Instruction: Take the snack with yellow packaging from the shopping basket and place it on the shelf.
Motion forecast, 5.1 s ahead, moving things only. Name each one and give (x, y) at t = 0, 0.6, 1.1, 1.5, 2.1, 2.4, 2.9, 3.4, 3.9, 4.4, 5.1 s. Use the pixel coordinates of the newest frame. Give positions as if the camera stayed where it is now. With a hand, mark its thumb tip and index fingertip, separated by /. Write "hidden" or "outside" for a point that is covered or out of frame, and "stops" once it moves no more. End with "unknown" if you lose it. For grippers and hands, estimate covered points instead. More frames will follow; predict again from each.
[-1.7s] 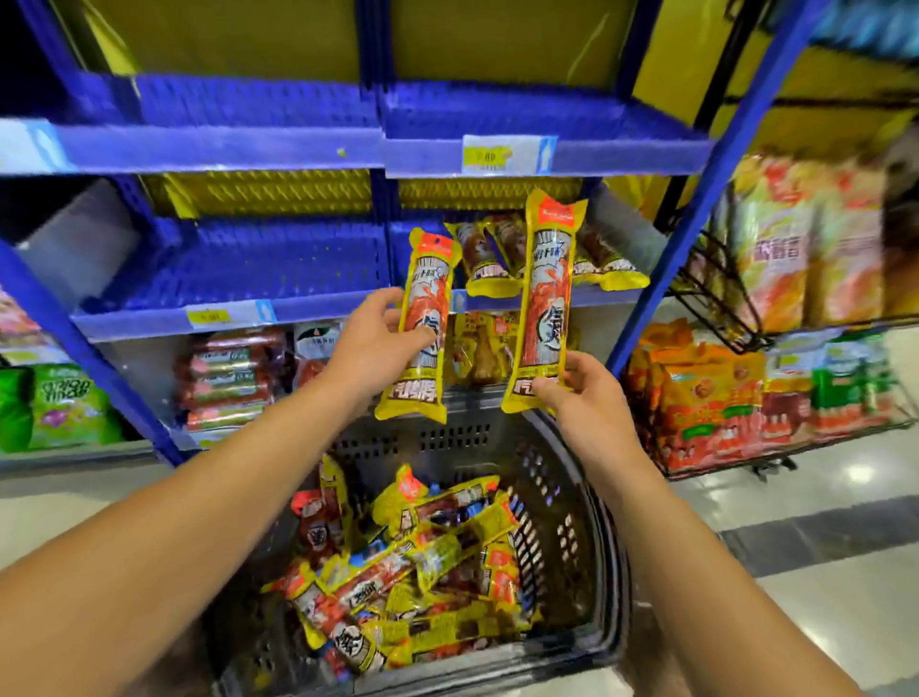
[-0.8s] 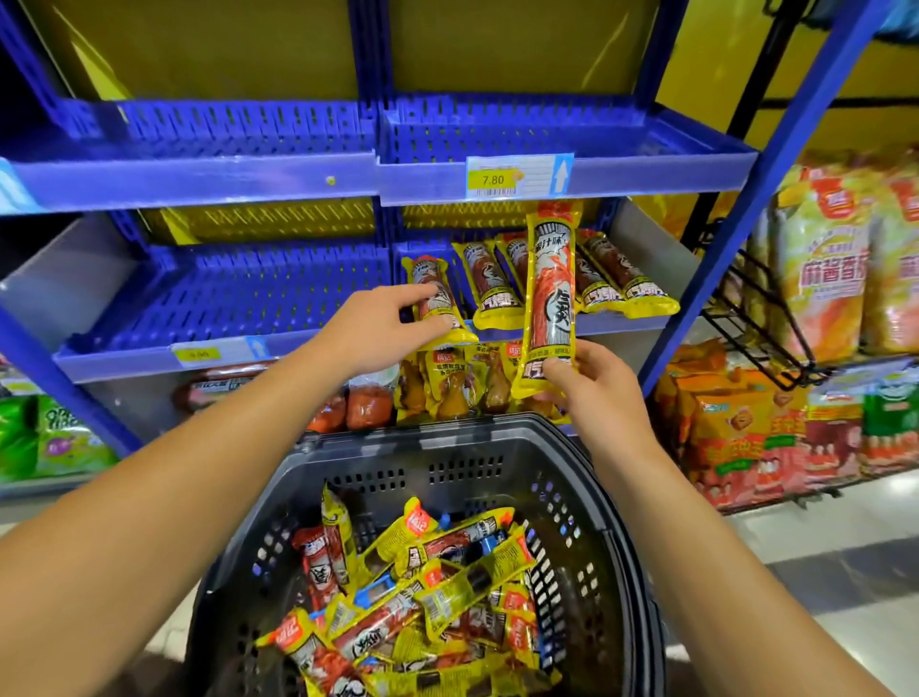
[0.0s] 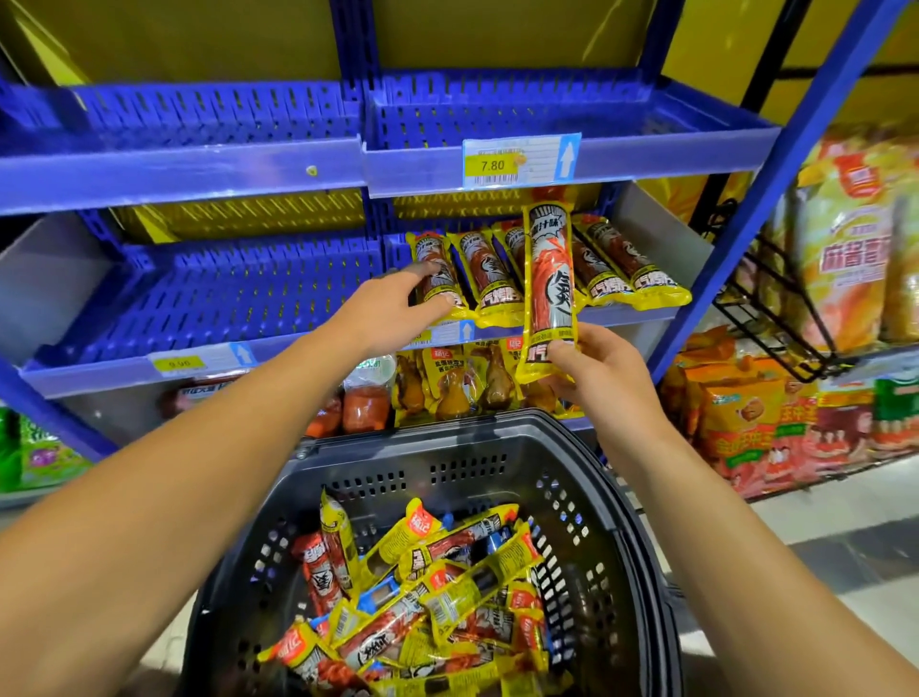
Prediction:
yellow sausage snack packet: (549, 285) (536, 291) (364, 322) (332, 290) (339, 283) (342, 277) stops
yellow sausage snack packet: (319, 662) (319, 662) (319, 662) (319, 662) (319, 662) (319, 662) (319, 662) (319, 662) (319, 662) (333, 680) (392, 615)
left hand: (450, 292)/(437, 258) (445, 270)/(431, 232) (372, 345)/(348, 277) (331, 280)/(329, 265) (338, 296)/(330, 273) (341, 292)/(330, 265) (333, 295)/(333, 266) (340, 361)/(325, 304) (379, 612)/(376, 535) (325, 663)/(334, 606) (366, 570)/(363, 559)
right hand: (553, 338)/(542, 324) (539, 354)/(532, 335) (377, 390)/(402, 343) (425, 310)/(462, 250) (413, 334)/(435, 277) (415, 341)/(439, 285) (416, 336)/(441, 279) (385, 433)/(413, 350) (444, 602)/(456, 517) (444, 607)/(465, 541) (433, 688)/(425, 641)

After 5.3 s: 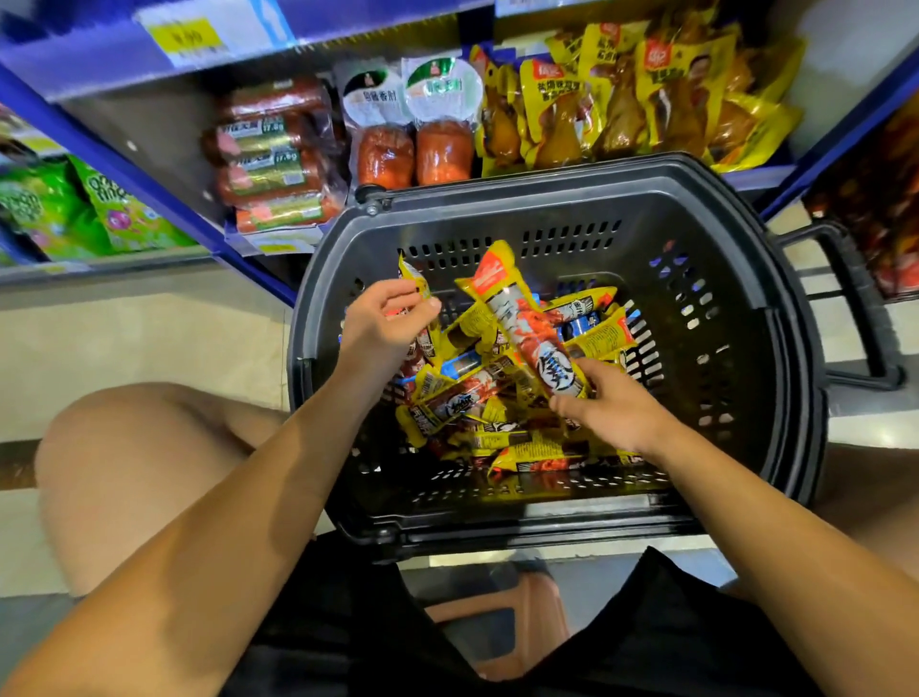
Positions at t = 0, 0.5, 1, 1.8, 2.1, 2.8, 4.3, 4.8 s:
yellow sausage snack packet: (528, 331) (531, 322) (555, 300) (535, 282) (532, 117) outside outside outside
yellow sausage snack packet: (418, 295) (423, 310) (422, 310) (340, 298) (256, 154) outside outside outside
left hand: (439, 301)/(422, 287) (415, 305)/(414, 265) (395, 281)/(362, 296) (387, 411)/(376, 357) (314, 307)/(295, 242) outside outside (264, 32)/outside
right hand: (547, 402)/(550, 371) (545, 385)/(548, 356) (549, 359)/(555, 337) (530, 393)/(540, 341) (532, 299)/(529, 233) outside outside (307, 123)/(298, 7)

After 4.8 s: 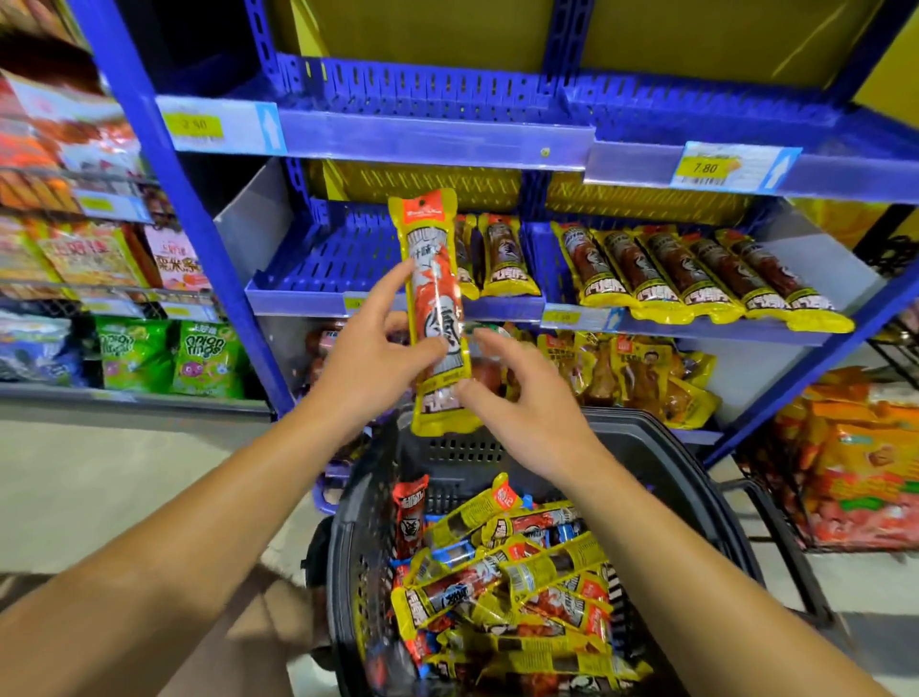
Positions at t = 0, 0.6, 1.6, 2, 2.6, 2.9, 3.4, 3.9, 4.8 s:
yellow sausage snack packet: (435, 309) (392, 258) (401, 254) stops
yellow sausage snack packet: (457, 588) (457, 588) (457, 588) (457, 588) (457, 588) (457, 588) (457, 588) (482, 573) (548, 521)
left hand: (445, 339)/(418, 259) (390, 251)/(380, 247) (399, 289)/(395, 248) (404, 282)/(399, 248) (406, 294)/(394, 246) (448, 385)/(438, 322) (480, 539)/(469, 481) (497, 591)/(479, 557) (563, 547)/(551, 530)
right hand: (458, 385)/(463, 332) (484, 309)/(503, 266) (437, 326)/(446, 269) (437, 326)/(448, 269) (450, 335)/(461, 270) (470, 421)/(480, 350) (553, 561)/(558, 497) (565, 581)/(577, 527) (553, 593)/(551, 579)

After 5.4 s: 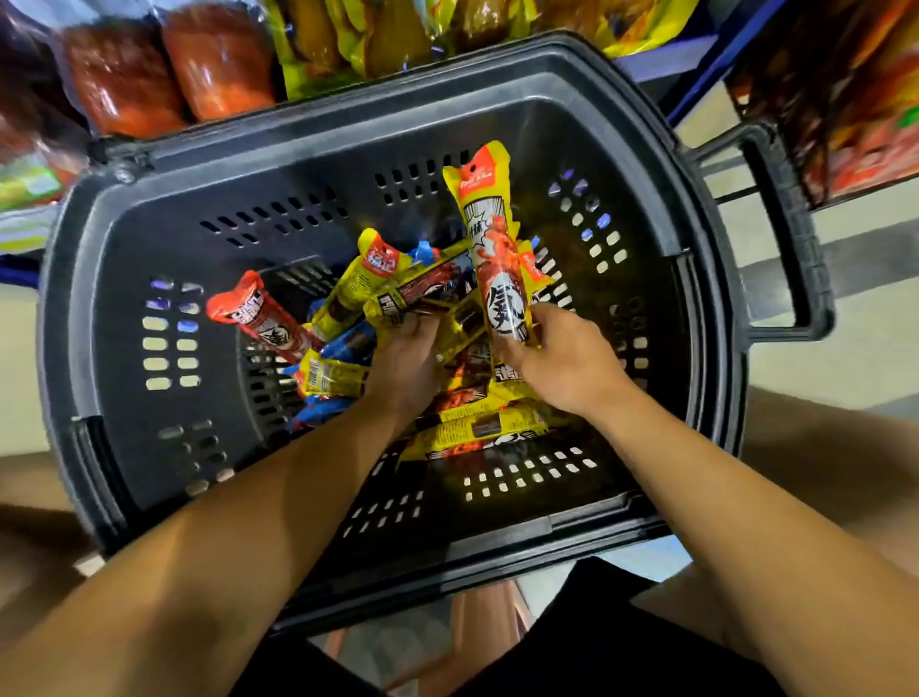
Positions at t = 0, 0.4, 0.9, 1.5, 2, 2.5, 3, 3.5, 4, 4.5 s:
yellow sausage snack packet: (497, 273) (486, 265) (318, 331) hidden hidden hidden hidden hidden hidden hidden
yellow sausage snack packet: (459, 328) (402, 352) (43, 449) hidden hidden hidden hidden hidden hidden hidden
left hand: (445, 362)/(440, 311) (378, 376)/(387, 371) (176, 524)/(166, 474) unknown
right hand: (494, 333)/(516, 331) (503, 326)/(511, 306) (382, 404)/(388, 350) outside unknown

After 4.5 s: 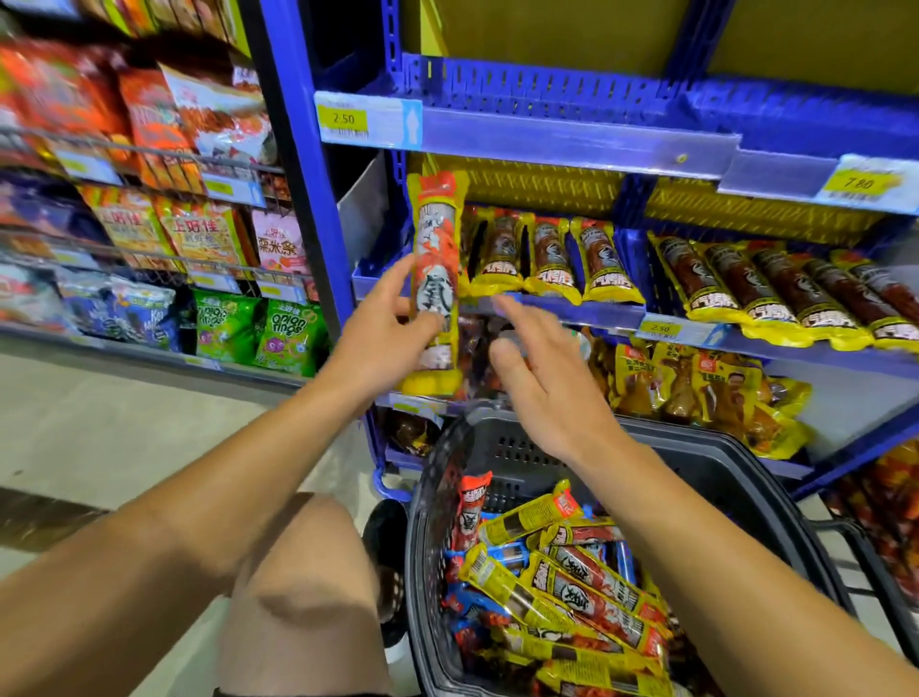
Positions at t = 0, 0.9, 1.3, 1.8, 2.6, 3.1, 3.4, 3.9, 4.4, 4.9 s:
yellow sausage snack packet: (435, 280) (413, 227) (412, 231) (399, 239) stops
yellow sausage snack packet: (528, 514) (528, 514) (528, 514) (528, 514) (528, 514) (537, 529) (548, 500) (575, 509) (636, 546) (635, 546)
yellow sausage snack packet: (582, 533) (582, 533) (582, 533) (582, 533) (582, 533) (582, 533) (582, 533) (582, 533) (617, 567) (594, 538)
left hand: (440, 316)/(426, 252) (411, 233)/(395, 256) (431, 262)/(409, 244) (553, 431)/(540, 367) (568, 519)/(550, 494) (567, 519)/(550, 520) (589, 479)/(579, 482) (591, 468)/(596, 484) (620, 596)/(595, 564) (574, 565)/(570, 566)
right hand: (495, 336)/(497, 292) (539, 294)/(546, 271) (535, 311)/(550, 275) (561, 459)/(581, 388) (651, 567)/(666, 507) (632, 548)/(643, 516) (614, 550)/(628, 520) (625, 579)/(648, 534) (663, 577)/(675, 581) (668, 579)/(674, 576)

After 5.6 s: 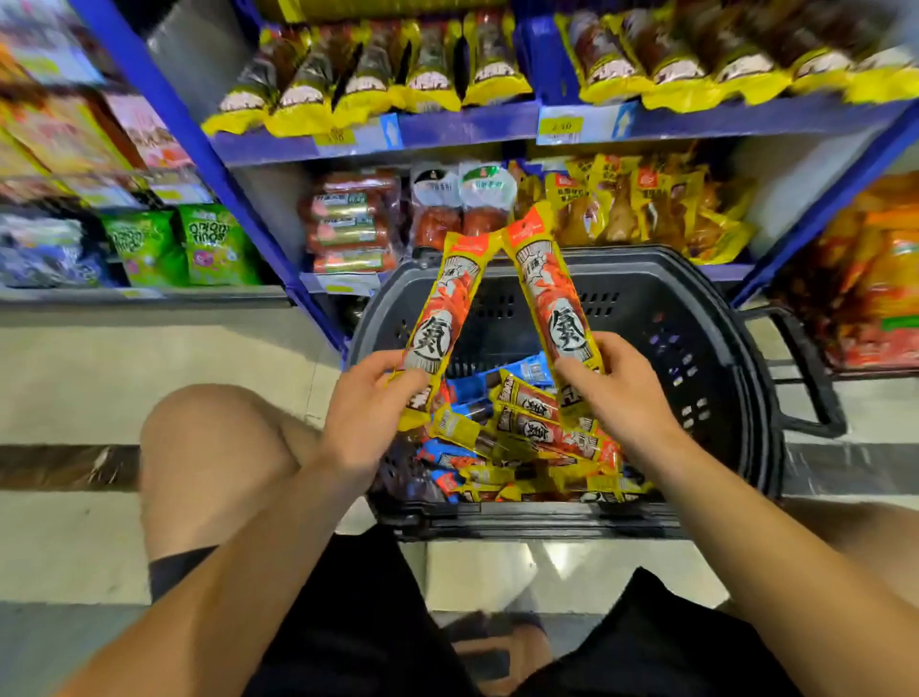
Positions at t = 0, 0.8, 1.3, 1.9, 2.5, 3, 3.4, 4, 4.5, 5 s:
yellow sausage snack packet: (554, 305) (458, 122) (426, 106) (420, 121) (435, 115) (432, 113) (359, 91) (306, 48) (306, 19) (306, 19)
yellow sausage snack packet: (444, 319) (232, 90) (246, 52) (251, 43) stops
left hand: (429, 379)/(432, 367) (243, 129)/(241, 143) (238, 41)/(230, 93) (279, 149)/(237, 96) (293, 123)/(254, 75) (391, 210)/(374, 134) (335, 152)/(312, 126) (274, 75)/(262, 95) (359, 109)/(329, 65) (379, 129)/(348, 66)
right hand: (556, 359)/(562, 344) (449, 176)/(459, 157) (422, 157)/(427, 138) (416, 173)/(422, 143) (430, 152)/(435, 141) (418, 182)/(408, 176) (390, 115)/(415, 96) (427, 105)/(453, 70) (444, 140)/(468, 72) (439, 152)/(463, 85)

